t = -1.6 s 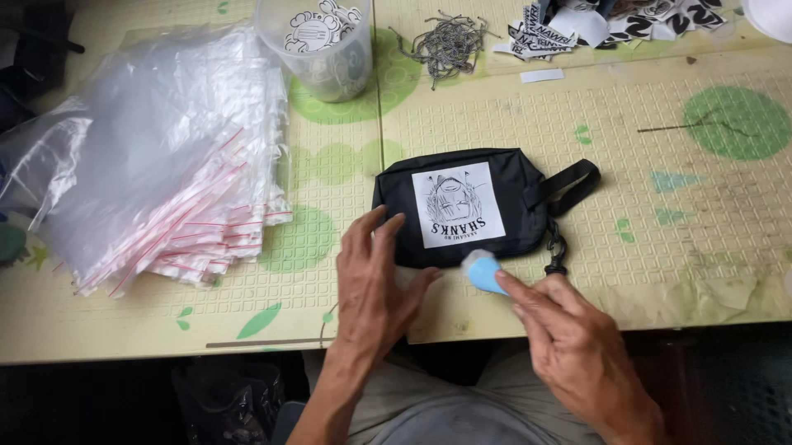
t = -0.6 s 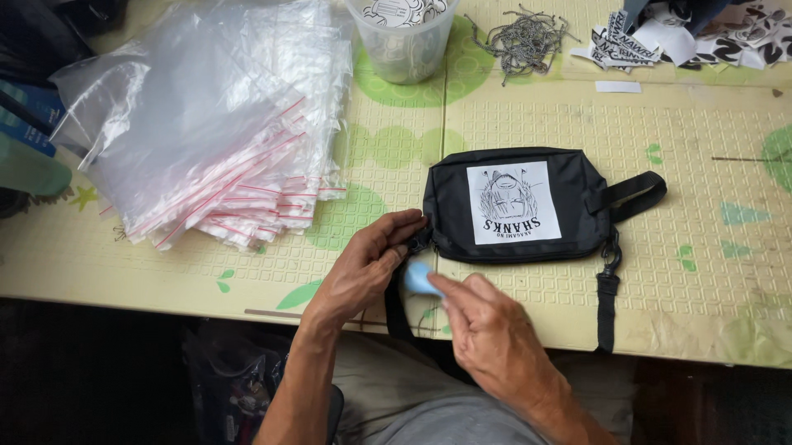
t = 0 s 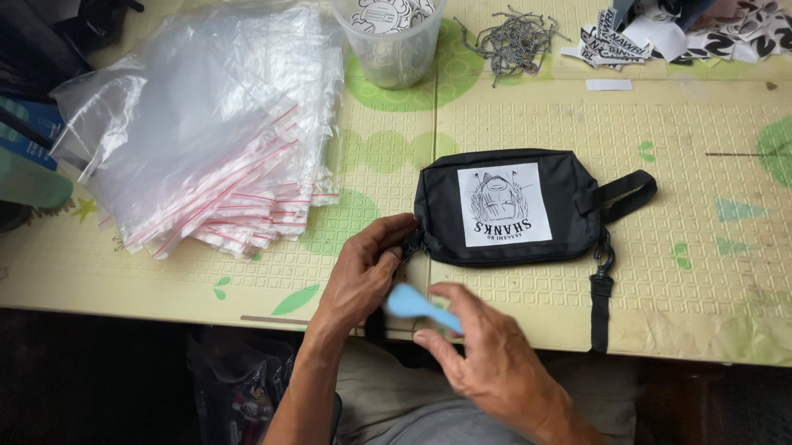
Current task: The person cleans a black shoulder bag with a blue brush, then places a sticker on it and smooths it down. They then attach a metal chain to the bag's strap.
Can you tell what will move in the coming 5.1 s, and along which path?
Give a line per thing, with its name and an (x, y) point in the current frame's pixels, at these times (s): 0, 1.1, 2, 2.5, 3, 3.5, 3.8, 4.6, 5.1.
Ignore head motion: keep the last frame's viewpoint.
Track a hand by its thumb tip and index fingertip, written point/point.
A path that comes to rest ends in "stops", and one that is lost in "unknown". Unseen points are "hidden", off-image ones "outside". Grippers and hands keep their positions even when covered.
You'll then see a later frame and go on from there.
light blue brush: (421, 307) (414, 246) (535, 235) (758, 216) stops
black shoulder bag with white print: (506, 206) (522, 199) (522, 201) (525, 191) (525, 192) (521, 192) stops
left hand: (392, 253)/(413, 217) (429, 249)/(446, 221) (447, 254)/(446, 216) (501, 260)/(508, 241) (514, 223)/(500, 226) (512, 230)/(502, 227) (561, 255)/(522, 228) (544, 235)/(522, 198) (533, 228)/(522, 197)
right hand: (420, 328)/(428, 298) (438, 260)/(447, 261) (523, 267)/(542, 232) (665, 255)/(690, 246) (587, 277)/(588, 281) (582, 231)/(608, 207) (592, 221)/(603, 193) (588, 219)/(602, 190) (578, 235)/(599, 190)

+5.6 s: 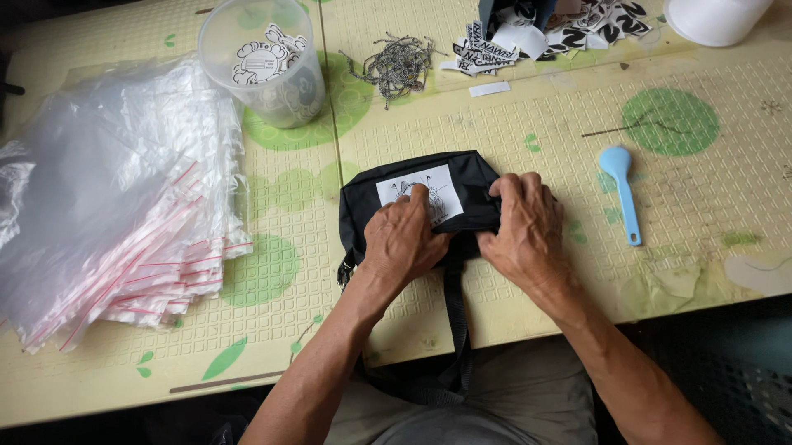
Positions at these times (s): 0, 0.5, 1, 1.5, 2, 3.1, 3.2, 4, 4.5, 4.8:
left hand: (443, 238)/(423, 211) (439, 234)/(425, 214) (441, 232)/(423, 213) (458, 241)/(425, 211) (450, 239)/(433, 214) (429, 245)/(433, 220) (432, 244)/(434, 220) (451, 244)/(437, 216) (407, 222)/(420, 226) (398, 218)/(420, 222)
right hand: (483, 235)/(494, 196) (470, 230)/(494, 195) (470, 243)/(491, 196) (480, 238)/(493, 189) (495, 219)/(499, 188) (469, 242)/(495, 190) (477, 243)/(494, 189) (473, 242)/(500, 187) (399, 271)/(406, 266) (370, 280)/(380, 265)

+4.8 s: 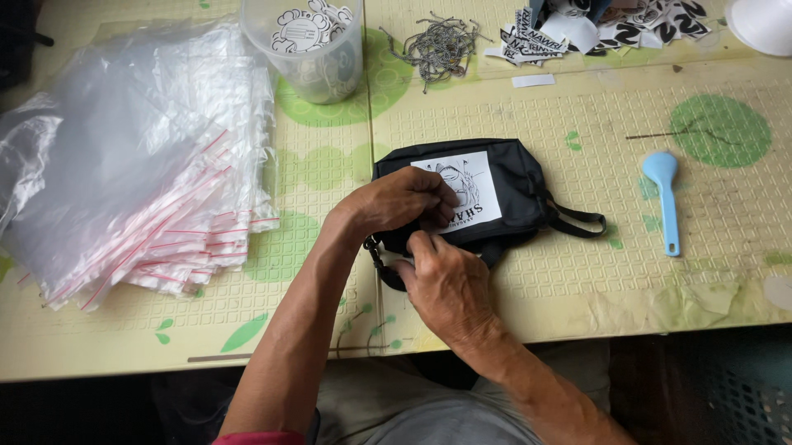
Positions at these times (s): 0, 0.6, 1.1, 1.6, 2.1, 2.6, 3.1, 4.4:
left hand: (433, 205)/(456, 211) (434, 204)/(456, 212) (445, 208)/(450, 211) (494, 249)/(490, 226) (490, 239)/(492, 228) (485, 243)/(499, 231) (491, 241)/(497, 230) (495, 242)/(495, 232)
right hand: (400, 266)/(412, 251) (406, 254)/(410, 247) (486, 254)/(492, 249) (510, 256)/(538, 258) (532, 233)/(558, 224) (538, 223)/(549, 182) (537, 228)/(552, 185) (530, 241)/(543, 241)

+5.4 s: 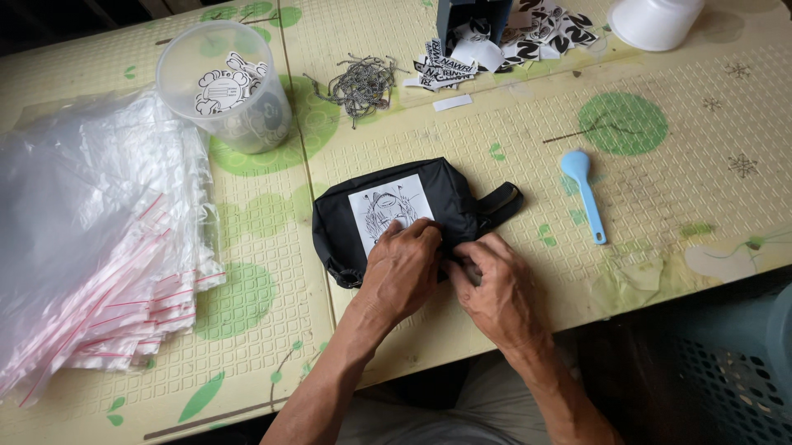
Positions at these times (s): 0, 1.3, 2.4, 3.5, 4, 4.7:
thin metal ball chain: hidden hidden (379, 75) (345, 11) (379, 93) hidden
left hand: (434, 251)/(437, 246) (405, 249)/(397, 210) (380, 159)/(370, 156) (361, 136)/(354, 147) (330, 102)/(331, 104) (325, 115)/(324, 118)
right hand: (447, 260)/(452, 253) (433, 222)/(436, 186) (384, 72)/(383, 68) outside (372, 75)/(378, 78) (338, 58)/(335, 67)

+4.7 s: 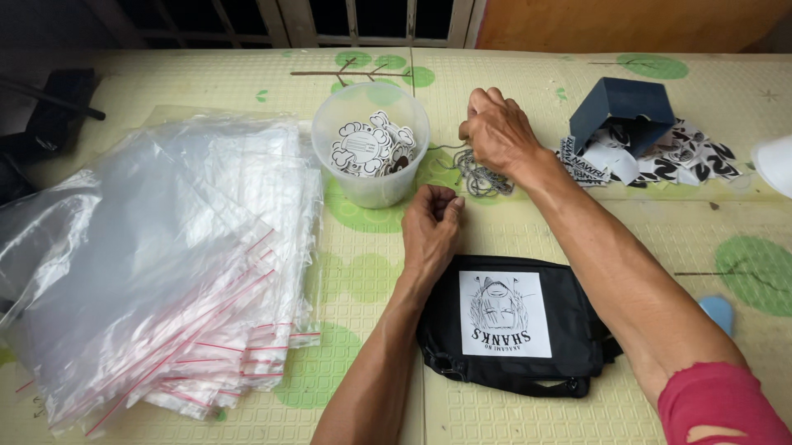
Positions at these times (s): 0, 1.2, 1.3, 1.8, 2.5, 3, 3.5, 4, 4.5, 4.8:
thin metal ball chain: hidden (536, 254) (536, 248) (555, 251) (544, 259) (536, 260) (535, 259) (531, 260) (525, 259) (521, 263)
left hand: (460, 199)/(455, 200) (529, 241)/(520, 218) (533, 243)/(520, 218) (542, 240)/(525, 212) (531, 240)/(518, 209) (520, 236)/(503, 205) (528, 245)/(511, 213) (516, 243)/(517, 228) (516, 255)/(515, 234) (504, 260)/(512, 240)
right hand: (471, 138)/(466, 145) (549, 226)/(548, 245) (552, 221)/(548, 238) (552, 227)/(562, 222) (555, 223)/(554, 240) (534, 246)/(542, 242) (529, 244)/(537, 240) (526, 250)/(533, 242) (524, 262)/(528, 245) (521, 263)/(526, 247)

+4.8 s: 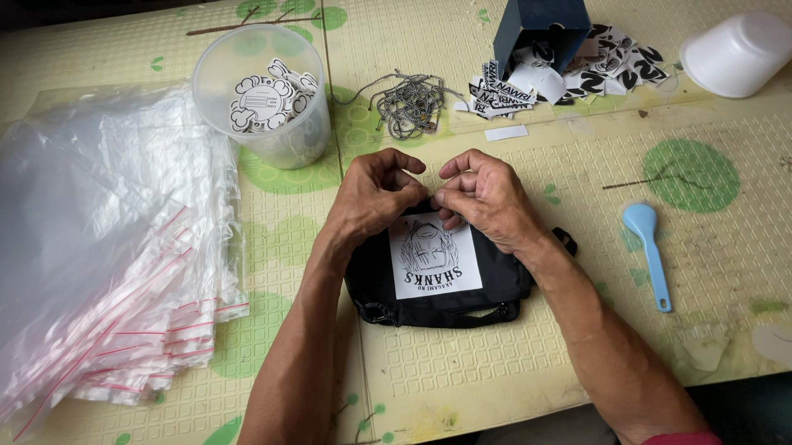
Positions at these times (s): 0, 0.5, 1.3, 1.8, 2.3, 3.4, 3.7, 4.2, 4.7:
thin metal ball chain: (437, 195) (431, 197) (430, 189) (431, 185) (429, 182) (436, 190) (432, 183) (441, 182) (541, 241)
left hand: (417, 194)/(425, 173) (413, 184)/(415, 167) (421, 187)/(420, 173) (427, 168)/(421, 156) (425, 161)/(415, 149) (410, 171)/(402, 134) (417, 171)/(407, 133) (441, 176)/(430, 145) (540, 238)/(536, 208)
right hand: (436, 195)/(443, 178) (432, 193)/(440, 181) (432, 181)/(440, 175) (423, 181)/(428, 172) (427, 184)/(428, 176) (440, 179)/(433, 181) (439, 187)/(436, 181) (436, 186)/(439, 174) (558, 252)/(546, 249)

